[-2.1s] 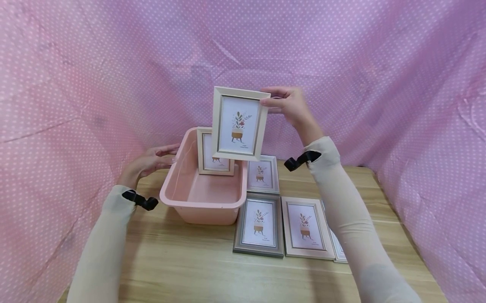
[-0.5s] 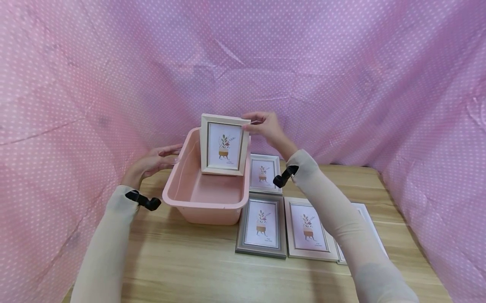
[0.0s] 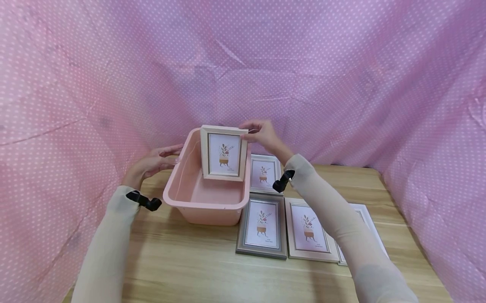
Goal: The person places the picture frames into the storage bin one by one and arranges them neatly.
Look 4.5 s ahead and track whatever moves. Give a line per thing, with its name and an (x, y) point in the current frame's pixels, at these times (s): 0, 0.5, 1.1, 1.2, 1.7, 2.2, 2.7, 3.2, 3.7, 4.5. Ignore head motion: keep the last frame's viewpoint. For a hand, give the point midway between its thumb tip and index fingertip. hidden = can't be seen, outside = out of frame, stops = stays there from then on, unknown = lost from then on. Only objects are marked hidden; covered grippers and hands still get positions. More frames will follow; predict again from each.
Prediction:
right hand: (238, 132) (236, 137) (233, 139) (233, 139) (233, 139) (230, 139) (229, 141) (234, 140) (235, 137) (244, 134)

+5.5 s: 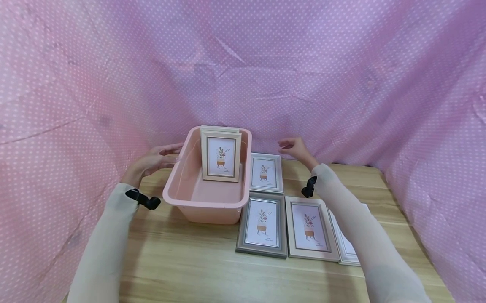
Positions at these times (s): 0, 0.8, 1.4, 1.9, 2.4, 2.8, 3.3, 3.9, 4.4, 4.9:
white picture frame: (264, 173) (264, 173) (264, 173) (264, 173) (264, 173) (264, 173) (264, 171) (265, 167) (268, 164) (270, 163)
right hand: (278, 146) (281, 158) (279, 159) (279, 159) (278, 159) (278, 159) (278, 158) (280, 150) (285, 143) (289, 143)

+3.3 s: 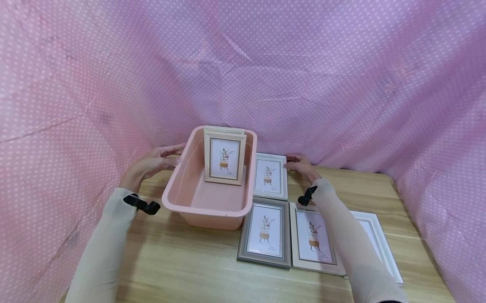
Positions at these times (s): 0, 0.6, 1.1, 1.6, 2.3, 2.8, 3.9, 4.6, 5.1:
white picture frame: (269, 175) (270, 172) (274, 168) (277, 168) (277, 170) (277, 171) (279, 167) (283, 150) (286, 133)
right hand: (284, 161) (286, 153) (293, 147) (297, 147) (296, 148) (297, 149) (297, 143) (309, 124) (320, 107)

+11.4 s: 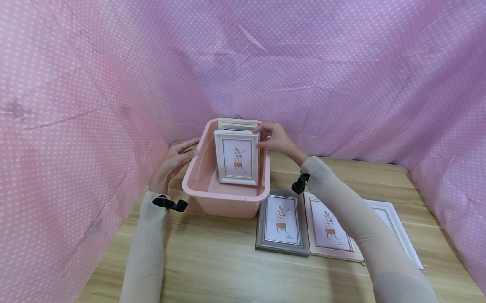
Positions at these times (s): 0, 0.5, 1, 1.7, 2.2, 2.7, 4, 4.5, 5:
right hand: (253, 140) (255, 140) (255, 139) (255, 137) (255, 136) (256, 135) (290, 149) (305, 170) (296, 191)

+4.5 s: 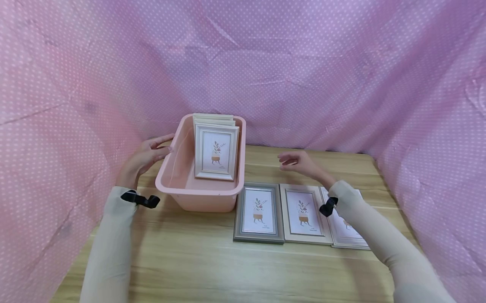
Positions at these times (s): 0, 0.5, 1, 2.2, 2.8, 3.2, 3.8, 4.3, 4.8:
grey picture frame: (258, 211) (258, 211) (258, 211) (258, 211) (255, 206) (258, 205) (259, 205) (258, 202) (258, 198)
left hand: (169, 142) (169, 142) (169, 142) (170, 132) (169, 136) (169, 141) (168, 143) (169, 139) (170, 137)
right hand: (279, 163) (271, 183) (267, 186) (258, 182) (260, 181) (264, 179) (266, 178) (267, 174) (270, 170)

